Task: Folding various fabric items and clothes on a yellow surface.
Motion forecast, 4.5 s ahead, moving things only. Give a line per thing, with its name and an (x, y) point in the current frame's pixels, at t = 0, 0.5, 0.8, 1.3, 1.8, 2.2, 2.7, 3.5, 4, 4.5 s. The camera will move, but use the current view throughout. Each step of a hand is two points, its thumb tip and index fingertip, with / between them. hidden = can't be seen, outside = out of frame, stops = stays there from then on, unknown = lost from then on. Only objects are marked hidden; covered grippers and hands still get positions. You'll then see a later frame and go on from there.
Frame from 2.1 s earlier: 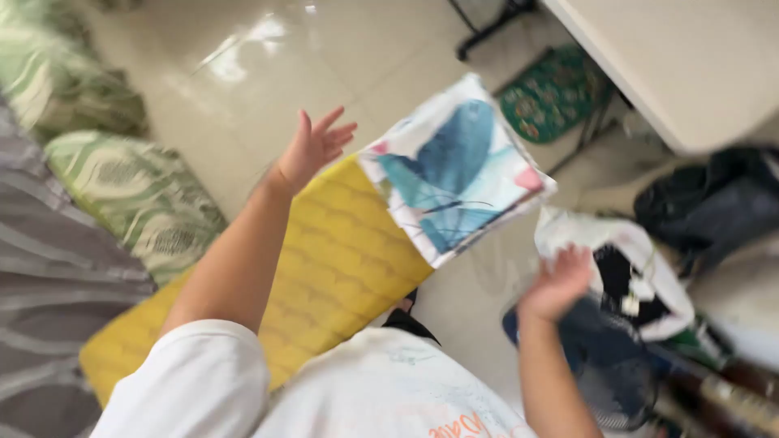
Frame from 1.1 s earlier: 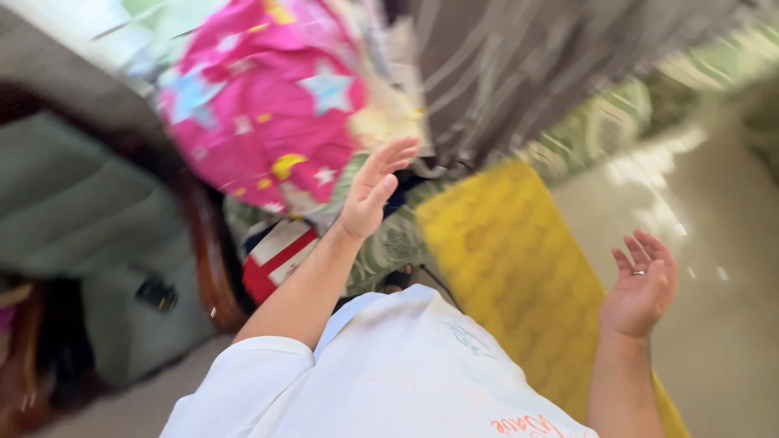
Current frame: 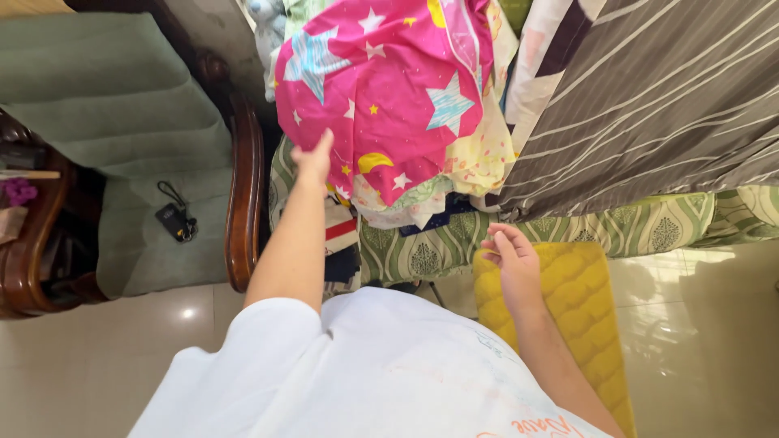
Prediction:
pink star-and-moon pillowcase: (383, 91) (368, 82) (352, 65) outside (625, 306) (503, 278) (522, 253) (457, 215) (472, 209) (497, 249)
left hand: (328, 132)/(301, 139) (295, 161)/(290, 169) (231, 69)/(253, 60) (533, 3)/(538, 21) (517, 238)/(536, 257) (434, 153)/(430, 151) (522, 236)/(506, 242) (444, 145)/(434, 139) (490, 273)/(494, 268) (507, 329)/(517, 325)
right hand: (500, 236)/(492, 229) (494, 264)/(485, 258) (466, 266)/(459, 258) (444, 278)/(439, 270) (563, 425)/(545, 382) (538, 350)/(531, 337) (465, 255)/(482, 254) (486, 269)/(499, 264) (488, 272)/(492, 266) (503, 327)/(517, 325)

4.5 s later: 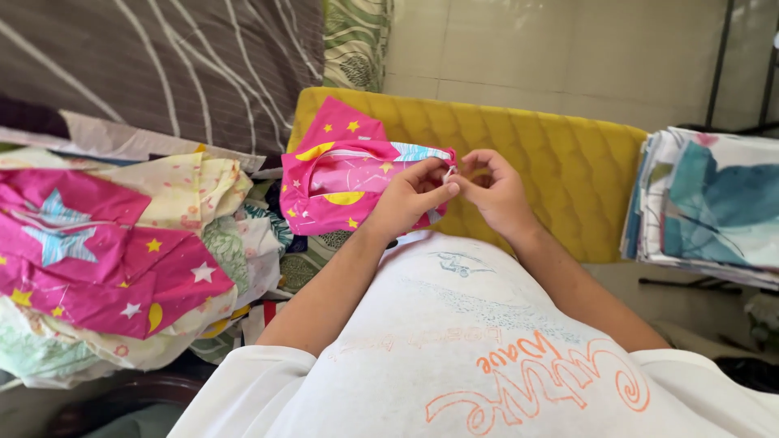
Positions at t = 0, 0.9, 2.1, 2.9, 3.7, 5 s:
pink star-and-moon pillowcase: (353, 173) (454, 157) (393, 142) (516, 146) (481, 101) (432, 168)
left hand: (451, 185)/(456, 169) (526, 162)/(533, 164) (464, 151)/(460, 154) (378, 80)/(383, 83) (395, 65)/(400, 63) (402, 152)/(423, 118)
right hand: (456, 179)/(463, 163) (545, 175)/(535, 167) (490, 151)/(486, 153) (699, 194)/(691, 187) (630, 68)/(656, 50) (512, 119)/(481, 133)

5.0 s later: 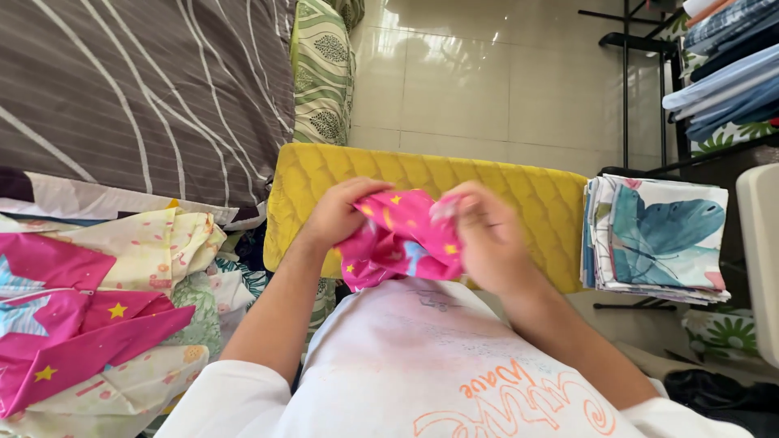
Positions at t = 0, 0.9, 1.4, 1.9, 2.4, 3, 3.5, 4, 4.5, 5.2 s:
pink star-and-moon pillowcase: (402, 237) (409, 227) (277, 244) (157, 197) (199, 215) (195, 195) (228, 178) (356, 71) (428, 169) (422, 231)
left hand: (374, 217)/(391, 187) (351, 190)/(355, 189) (160, 268)/(153, 263) (140, 326)/(136, 320) (125, 311)/(128, 302) (124, 302)/(126, 296) (182, 275)/(172, 270) (282, 134)/(284, 126) (321, 242)/(334, 232) (319, 346)/(332, 336)
right hand: (467, 201)/(442, 211) (472, 253)/(466, 255) (320, 268)/(325, 278) (221, 93)/(221, 105) (226, 63)/(229, 80) (231, 36)/(234, 47) (267, 56)/(266, 56) (494, 58)/(489, 60) (509, 243)/(510, 240) (486, 363)/(487, 357)

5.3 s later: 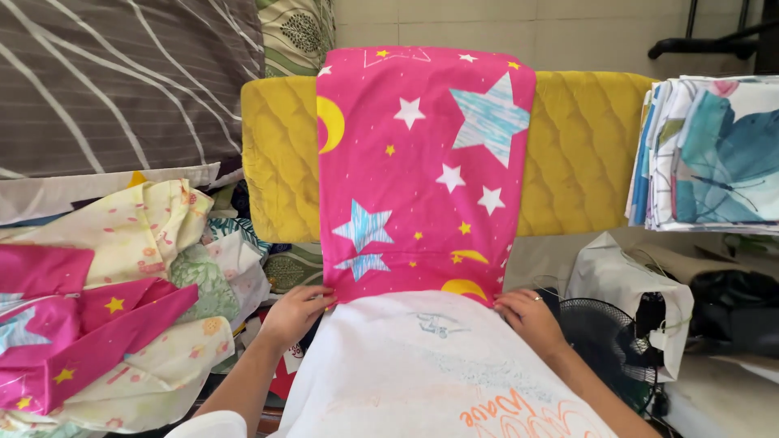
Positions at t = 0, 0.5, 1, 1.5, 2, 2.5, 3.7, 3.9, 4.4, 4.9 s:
pink star-and-moon pillowcase: (421, 170) (417, 173) (412, 164) (412, 169) (431, 150) (411, 150) (414, 162) (404, 180) (413, 155) (417, 186)
left hand: (321, 310)/(333, 298) (314, 226)/(315, 219) (318, 151)/(316, 151) (320, 145)/(316, 143) (311, 186)/(302, 185) (314, 214)/(313, 209) (320, 146)/(311, 138) (310, 110)/(291, 97) (332, 51)/(329, 45) (325, 229)/(323, 220)
right hand: (497, 309)/(498, 302) (524, 222)/(517, 222) (504, 145)/(502, 148) (506, 142)/(505, 147) (522, 182)/(522, 200) (492, 215)/(486, 219) (507, 142)/(513, 141) (497, 107)/(511, 106) (507, 38)/(503, 42) (536, 215)/(530, 210)

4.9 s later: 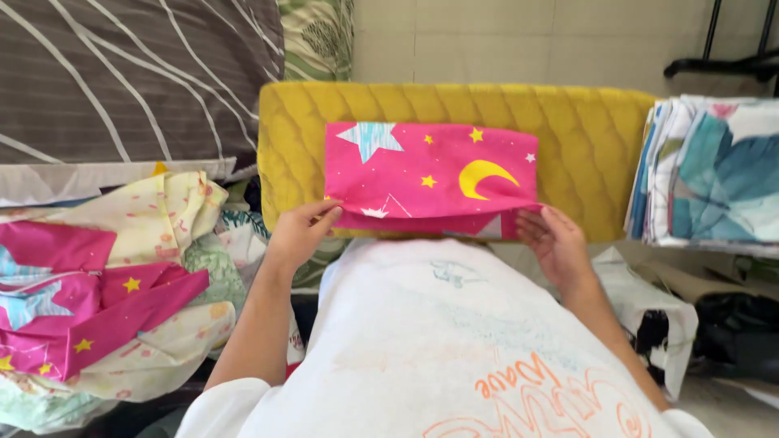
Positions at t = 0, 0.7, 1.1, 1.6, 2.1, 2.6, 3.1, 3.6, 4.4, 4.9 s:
pink star-and-moon pillowcase: (431, 176) (431, 171) (439, 191) (439, 191) (439, 191) (439, 191) (446, 181) (448, 206) (484, 195) (493, 193)
left hand: (339, 213)/(337, 205) (334, 209)/(322, 180) (417, 219)/(418, 179) (365, 221)/(358, 181) (376, 222)/(356, 174) (407, 193)/(408, 154) (370, 178)/(340, 162) (369, 186)/(375, 182) (443, 181)/(449, 161) (507, 187)/(496, 141)
right hand: (548, 209)/(542, 204) (523, 227)/(528, 218) (444, 209)/(455, 178) (451, 207)/(469, 171) (490, 173)/(511, 144) (425, 186)/(433, 157) (444, 199)/(476, 163) (486, 184)/(481, 142) (471, 157)/(460, 122) (538, 161)/(491, 151)

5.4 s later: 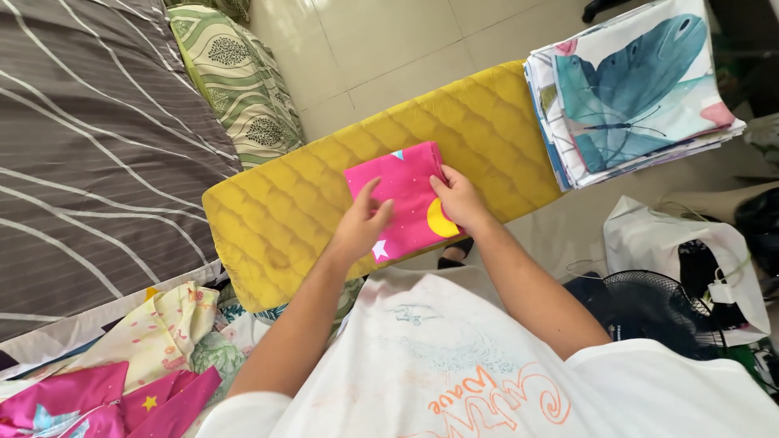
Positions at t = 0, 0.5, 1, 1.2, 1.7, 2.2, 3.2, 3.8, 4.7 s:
pink star-and-moon pillowcase: (404, 201) (407, 209) (412, 201) (417, 193) (512, 181) (598, 140) (647, 120) stops
left hand: (392, 204)/(379, 179) (357, 246)/(349, 228) (392, 211)/(393, 207) (380, 191)/(388, 183) (478, 174)/(488, 132) (569, 107)/(567, 102) (601, 216)/(612, 139) (529, 206)/(544, 155) (233, 418)/(179, 409)
right hand: (431, 176)/(424, 169) (436, 184)/(440, 181) (424, 183)/(426, 177) (449, 171)/(451, 166) (554, 192)/(551, 172) (613, 171)/(629, 154) (605, 131)/(636, 94) (594, 139)/(641, 95) (378, 153)/(351, 122)

